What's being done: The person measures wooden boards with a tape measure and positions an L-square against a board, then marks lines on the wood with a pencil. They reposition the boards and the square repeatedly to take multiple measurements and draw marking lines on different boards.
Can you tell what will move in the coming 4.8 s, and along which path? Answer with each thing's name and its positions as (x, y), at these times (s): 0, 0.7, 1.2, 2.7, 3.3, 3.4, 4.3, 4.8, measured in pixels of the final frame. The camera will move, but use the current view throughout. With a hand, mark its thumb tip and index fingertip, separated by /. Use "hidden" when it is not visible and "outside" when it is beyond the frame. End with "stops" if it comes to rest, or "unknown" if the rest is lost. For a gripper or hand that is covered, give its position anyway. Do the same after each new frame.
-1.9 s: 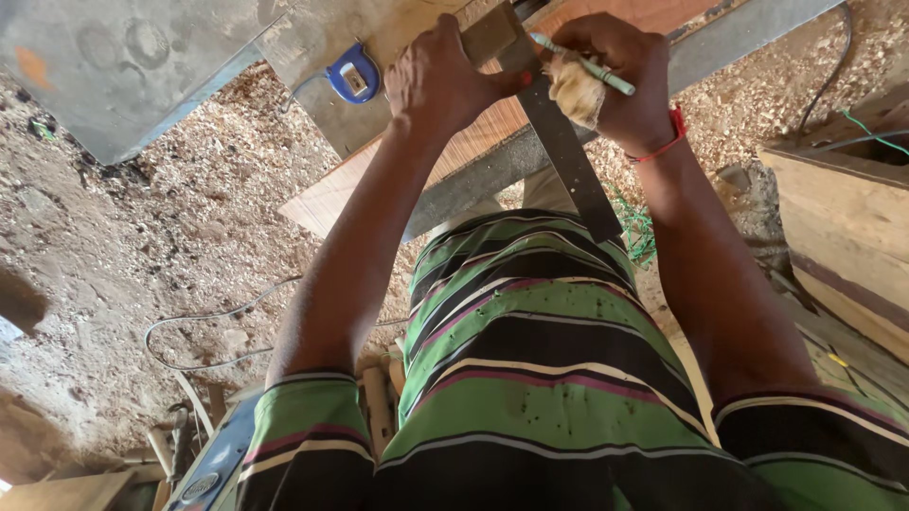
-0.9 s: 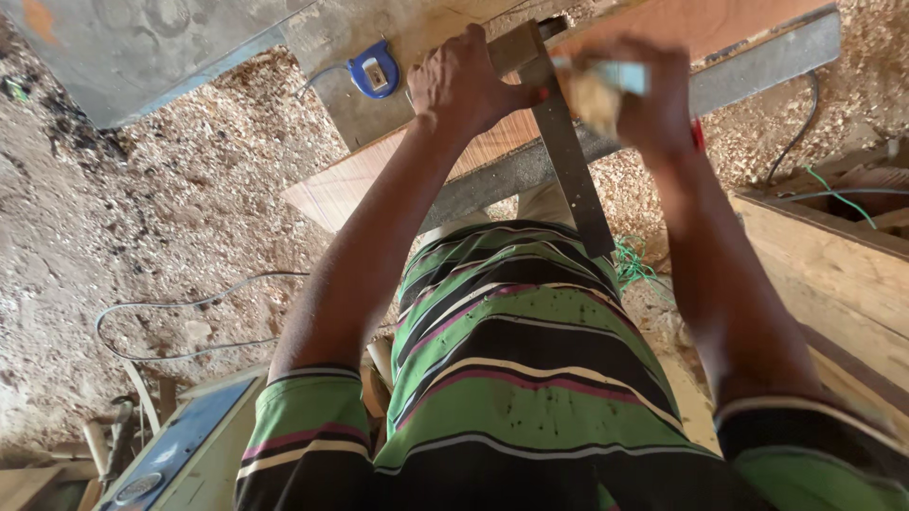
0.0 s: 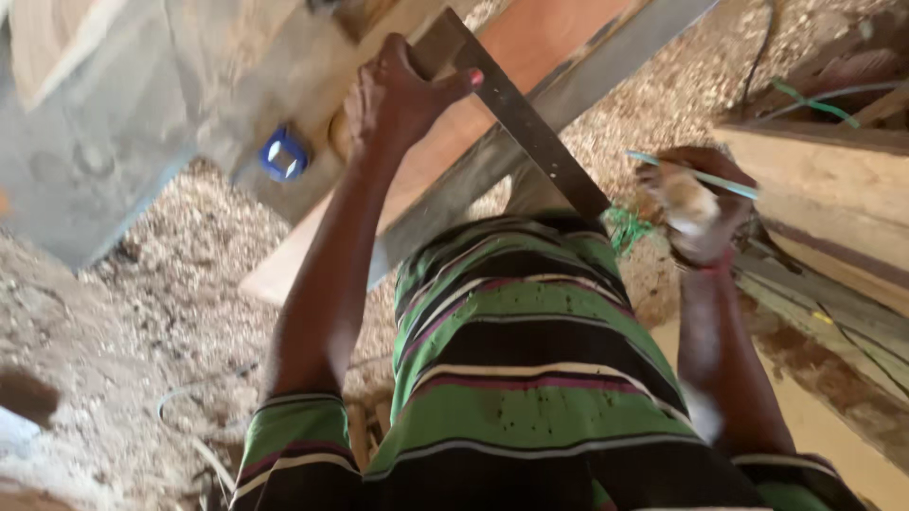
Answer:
metal L-square: (508, 108) outside outside outside outside outside outside outside
light blue pencil: (696, 175) outside outside outside outside outside outside (752, 39)
left hand: (476, 84)/(414, 68) outside outside outside outside outside outside outside
right hand: (648, 172)/(663, 155) outside outside outside outside outside outside outside

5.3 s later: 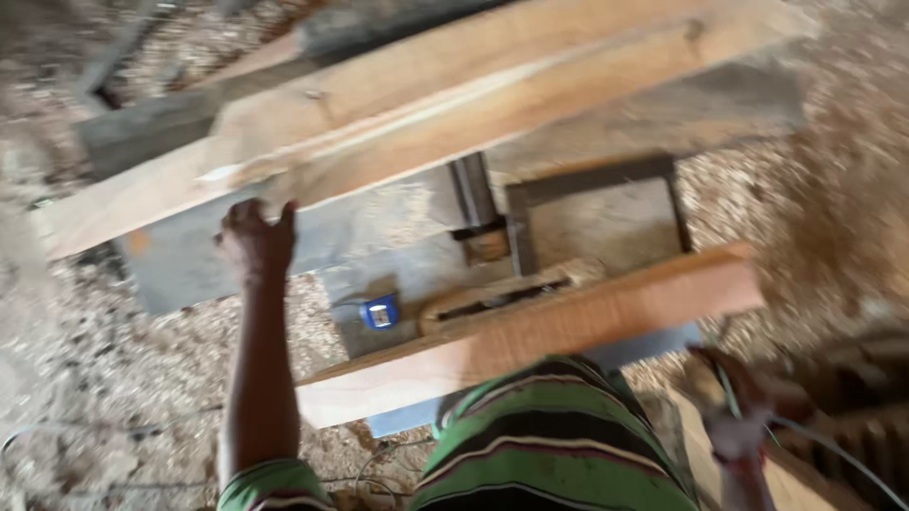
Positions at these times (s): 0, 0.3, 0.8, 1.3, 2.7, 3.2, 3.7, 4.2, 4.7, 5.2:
light blue pencil: (726, 386) (732, 394) (706, 301) hidden (649, 294) (640, 250) (649, 252) (606, 262) (598, 267) (618, 275)
long pale wooden board with pointed ends: (476, 60) (476, 60) (524, 116) (589, 195) (587, 347) (558, 317) (575, 314) (568, 323) (569, 325) (578, 328)
left hand: (293, 204)/(261, 204) (292, 156)/(246, 75) (301, 234)/(247, 193) (342, 416)/(338, 413) (282, 401)/(269, 386) (304, 401)/(285, 365) (374, 390)/(338, 340) (397, 399)/(399, 336) (400, 407)/(391, 335) (417, 400)/(386, 351)
right hand: (710, 379)/(706, 349) (701, 378)/(708, 355) (680, 277)/(678, 265) (731, 81)/(727, 67) (622, 360)/(641, 310) (659, 305)/(630, 265) (684, 314)/(649, 274) (635, 324)/(604, 275) (627, 331)/(600, 280) (631, 315)/(622, 290)

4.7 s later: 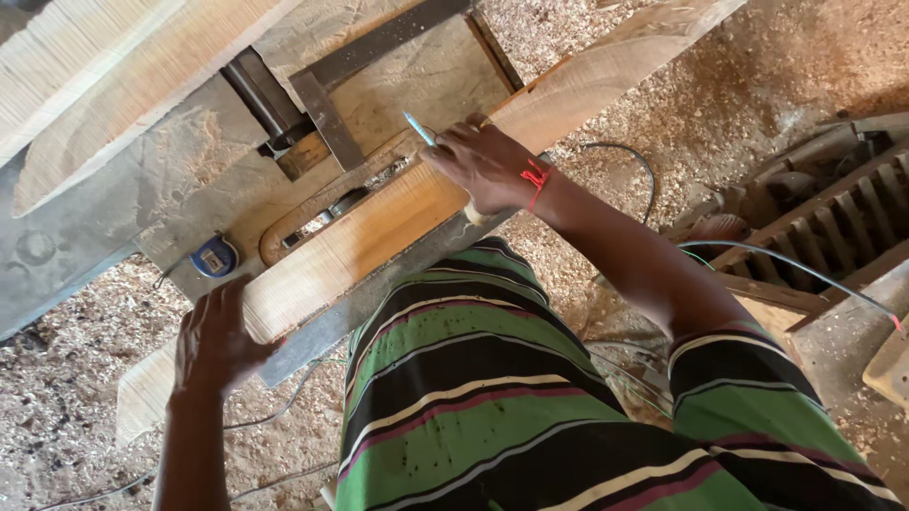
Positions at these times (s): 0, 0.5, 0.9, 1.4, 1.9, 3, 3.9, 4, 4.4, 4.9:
metal L-square: (362, 53) (362, 53) (362, 53) (362, 53) (362, 53) (362, 53) (362, 53) (362, 53) (377, 79) (233, 113)
light blue pencil: (420, 131) (419, 121) (462, 174) (478, 207) (509, 142) (454, 86) (616, 126) (641, 162) (672, 174) (525, 96)
long pale wooden board with pointed ends: (419, 202) (413, 197) (434, 232) (458, 242) (447, 219) (432, 155) (451, 168) stops
left hand: (285, 342)/(242, 273) (294, 328)/(226, 285) (272, 343)/(253, 344) (297, 370)/(286, 362) (343, 319)/(339, 300) (355, 286)/(300, 215) (341, 120)/(315, 136) (356, 117)/(316, 130) (332, 142)/(310, 150) (381, 173)/(393, 155)
right hand: (477, 187)/(429, 144) (455, 161)/(425, 134) (481, 206)/(476, 195) (503, 229)/(497, 222) (514, 186)/(519, 177) (501, 121)/(443, 92) (604, 159)/(601, 145) (624, 190)/(625, 174) (656, 199)/(657, 185) (523, 137)/(518, 124)

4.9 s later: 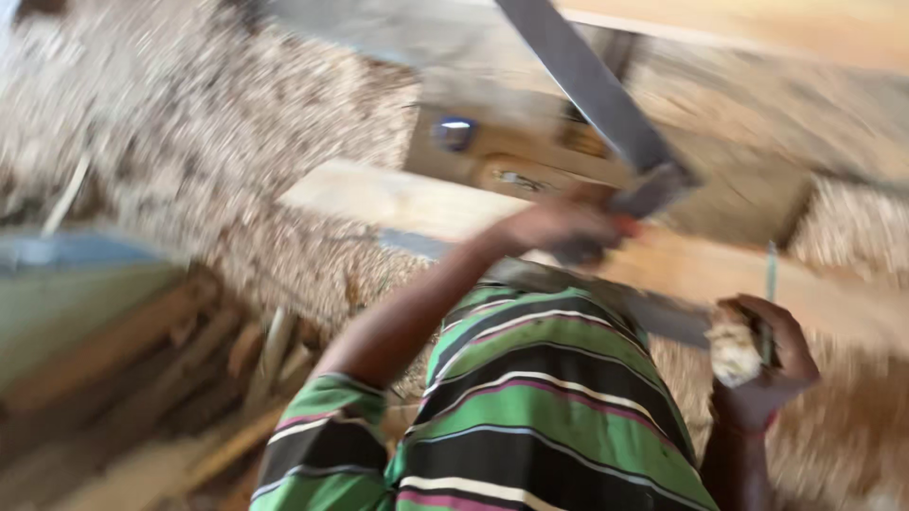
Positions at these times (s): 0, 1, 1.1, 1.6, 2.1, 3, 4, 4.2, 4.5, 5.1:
metal L-square: (604, 106) (367, 162) (367, 163) (362, 137) (372, 137) (339, 129) (343, 130) (337, 141) (285, 134) outside
light blue pencil: (770, 298) (482, 160) (485, 163) (496, 167) (485, 142) (343, 144) (318, 131) (323, 222) (333, 57) (646, 70)
blue tape measure: (454, 133) (454, 133) (454, 133) (454, 133) (454, 133) (454, 133) (454, 133) (454, 133) (454, 133) (454, 112)
left hand: (627, 235)/(635, 225) (360, 227)/(386, 228) (361, 221)/(382, 225) (375, 212)/(371, 227) (381, 215)/(370, 237) (378, 202)/(371, 228) (390, 206)/(383, 232) (382, 205)/(376, 225) (338, 194)/(334, 207) (472, 112)/(467, 116)
right hand: (730, 317)/(738, 306) (476, 179)/(471, 167) (477, 178)/(473, 168) (491, 182)/(487, 173) (490, 137)/(483, 131) (337, 154)/(342, 152) (319, 151)/(304, 133) (331, 229)/(314, 209) (344, 119)/(321, 72) (567, 95)/(596, 52)

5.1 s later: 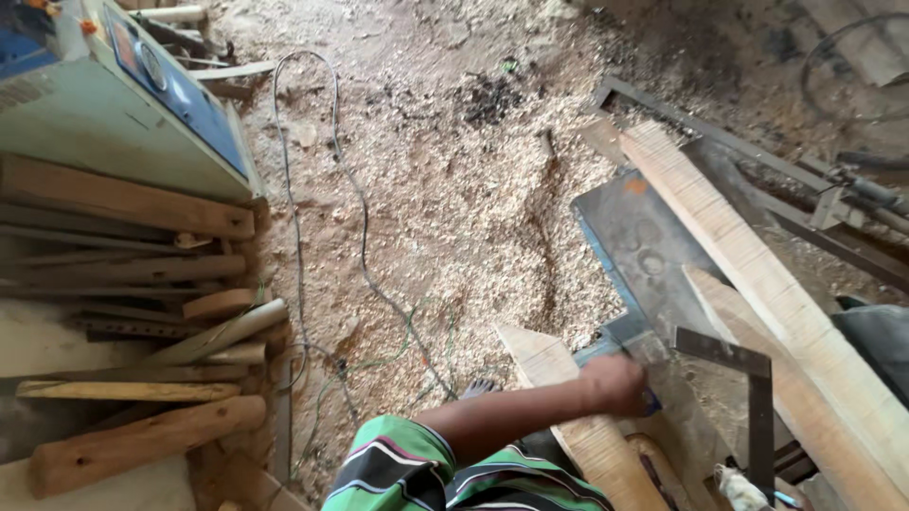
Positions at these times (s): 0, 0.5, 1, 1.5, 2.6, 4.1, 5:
metal L-square: (760, 397) (733, 497) stops
light blue pencil: (781, 497) (742, 472) (746, 474) outside outside outside outside
blue tape measure: (646, 402) (673, 397) (706, 391) (633, 461) (527, 329) (552, 330) (533, 321)
left hand: (642, 398)/(631, 393) (649, 413)/(652, 403) (712, 373)/(718, 381) (653, 471)/(659, 449) (535, 326)/(529, 328) (551, 323)/(553, 328) (526, 321)/(524, 317)
right hand: (705, 446)/(744, 438) (702, 441)/(735, 438) (712, 444)/(737, 443) (755, 492)/(775, 475) outside outside outside

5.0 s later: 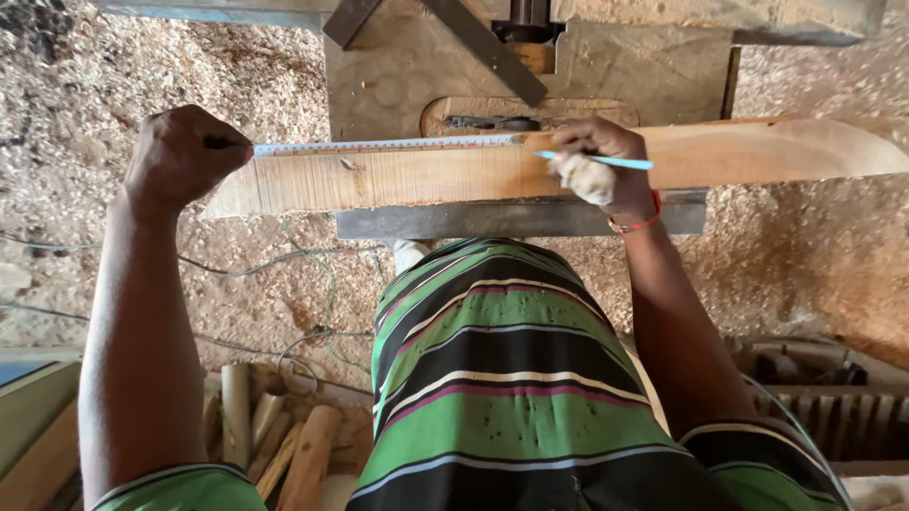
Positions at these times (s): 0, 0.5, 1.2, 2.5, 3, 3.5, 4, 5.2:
light blue pencil: (596, 159) (580, 147) (586, 152) (659, 278) (825, 197) (773, 161) (779, 164) (836, 206)
blue tape measure: (220, 143) (219, 149) (219, 150) (480, 143) (452, 151) (433, 157) (431, 157) (418, 112)
left hand: (241, 147)/(239, 146) (242, 148)/(238, 141) (232, 157)/(218, 166) (491, 133)/(493, 136) (465, 142)/(467, 143) (451, 155)/(450, 148) (443, 159)/(447, 152) (438, 104)/(436, 98)
right hand: (567, 159)/(560, 141) (539, 150)/(542, 146) (539, 163)/(541, 158) (619, 289)/(618, 271) (808, 197)/(774, 183) (719, 162)/(734, 151) (718, 161)/(736, 154) (815, 197)/(804, 192)

